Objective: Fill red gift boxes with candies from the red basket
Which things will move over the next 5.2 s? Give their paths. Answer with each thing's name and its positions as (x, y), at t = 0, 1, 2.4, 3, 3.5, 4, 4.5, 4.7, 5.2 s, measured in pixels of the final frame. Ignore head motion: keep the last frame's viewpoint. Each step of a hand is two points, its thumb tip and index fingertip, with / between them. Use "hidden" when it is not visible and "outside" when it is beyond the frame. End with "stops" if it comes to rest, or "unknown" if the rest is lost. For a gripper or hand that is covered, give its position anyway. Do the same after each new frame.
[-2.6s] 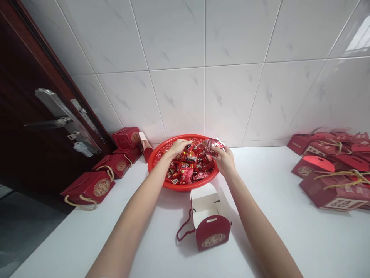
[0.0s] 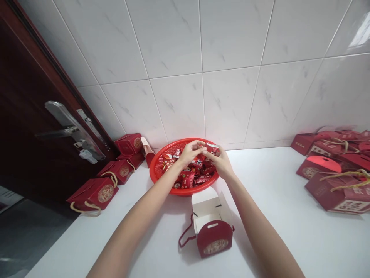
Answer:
left hand: (209, 149)/(206, 147) (195, 164)/(200, 156) (202, 178)/(203, 173) (195, 164)/(196, 162) (197, 164)/(199, 165) (205, 168)/(201, 169) unknown
right hand: (203, 150)/(208, 147) (207, 149)/(214, 148) (207, 149)/(213, 147) (207, 149)/(213, 147) (208, 148)/(213, 147) (208, 148)/(214, 147) (211, 146)/(213, 147) (211, 147)/(213, 147) (214, 145)/(218, 146)

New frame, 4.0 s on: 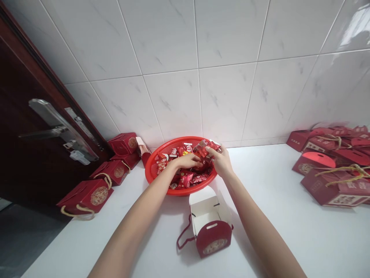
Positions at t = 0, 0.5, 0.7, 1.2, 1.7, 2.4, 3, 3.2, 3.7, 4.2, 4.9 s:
handful of red wrapped candies: (208, 148) (208, 149) (208, 149) (211, 148) (207, 148) (211, 146) (203, 150) (200, 152) (200, 152) (197, 152) (195, 154)
right hand: (205, 146)/(212, 146) (208, 145)/(210, 146) (209, 145)/(210, 145) (211, 143)/(215, 144) (204, 150)/(208, 143) (205, 147)/(210, 143) (201, 148)/(203, 144) (200, 150)/(203, 147) (198, 154)/(202, 147) (195, 152)/(198, 148) (199, 155)/(196, 148)

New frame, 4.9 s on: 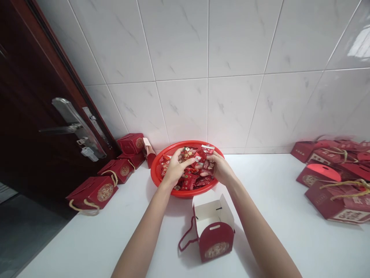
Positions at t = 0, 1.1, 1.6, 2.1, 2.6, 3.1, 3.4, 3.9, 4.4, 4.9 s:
red gift box with red cord handles: (214, 229) (214, 229) (214, 229) (214, 229) (214, 229) (210, 229) (208, 232) (206, 237) (204, 238) (202, 234)
handful of red wrapped candies: (201, 158) (201, 157) (200, 157) (202, 157) (213, 180) (213, 212) (211, 206) (207, 209) (207, 212) (203, 237)
left hand: (196, 157)/(191, 149) (195, 157)/(195, 149) (193, 154)/(191, 149) (197, 157)/(191, 150) (201, 198)/(195, 200) (192, 233)/(189, 225) (188, 237)/(185, 224) (184, 236)/(182, 224) (184, 234)/(184, 223) (184, 236)/(189, 222)
right hand: (205, 159)/(202, 152) (199, 160)/(201, 153) (198, 162)/(200, 156) (199, 162)/(201, 157) (218, 185)/(208, 174) (226, 212)/(215, 210) (216, 216)/(201, 210) (211, 219)/(201, 212) (210, 223)/(203, 212) (209, 213)/(194, 220)

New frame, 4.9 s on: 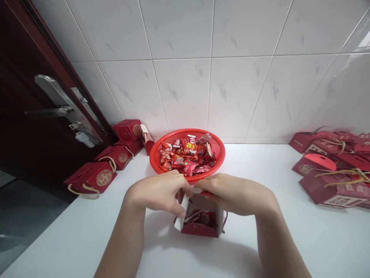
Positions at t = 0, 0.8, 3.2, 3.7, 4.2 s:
red gift box with red cord handles: (201, 216) (201, 217) (204, 221) (205, 218) (210, 204)
handful of red wrapped candies: (202, 219) (201, 217) hidden (201, 216) (205, 206)
left hand: (184, 218)/(188, 205) (183, 216)/(182, 207) (186, 223)/(186, 222) (185, 222)/(187, 221) unknown
right hand: (208, 197)/(194, 204) (195, 208)/(186, 206) unknown

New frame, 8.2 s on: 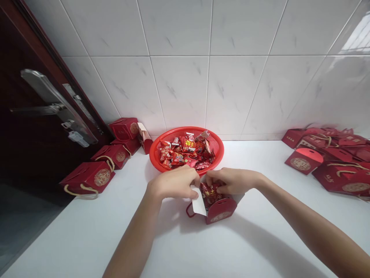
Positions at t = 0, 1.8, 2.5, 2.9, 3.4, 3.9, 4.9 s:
red gift box with red cord handles: (216, 202) (219, 211) (221, 215) (221, 216) (225, 223) (222, 220) (225, 222)
handful of red wrapped candies: (212, 194) (215, 207) (221, 205) (221, 205) hidden hidden hidden
left hand: (193, 197)/(191, 195) (196, 201)/(197, 203) (219, 213)/(220, 203) (215, 203)/(212, 209) (229, 232)/(221, 213) (213, 205)/(213, 205) (213, 214)/(213, 204)

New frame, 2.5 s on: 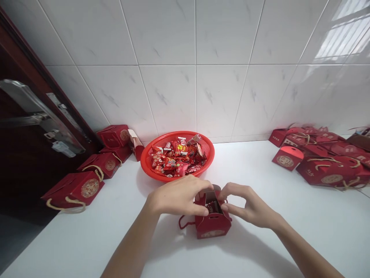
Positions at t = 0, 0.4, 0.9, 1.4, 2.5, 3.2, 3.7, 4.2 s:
red gift box with red cord handles: (212, 215) (212, 216) (215, 223) (213, 221) (216, 222) (214, 219) (213, 219) (215, 212)
left hand: (209, 214)/(211, 204) (206, 204)/(203, 211) (219, 232)/(212, 214) (203, 206)/(204, 207) (205, 216)/(205, 206) unknown
right hand: (220, 204)/(220, 205) (220, 207)/(215, 204) (220, 210)/(214, 208) (221, 203)/(219, 195) (225, 203)/(226, 203) (219, 210)/(227, 205) (219, 209)/(226, 205) (219, 207)/(224, 198)

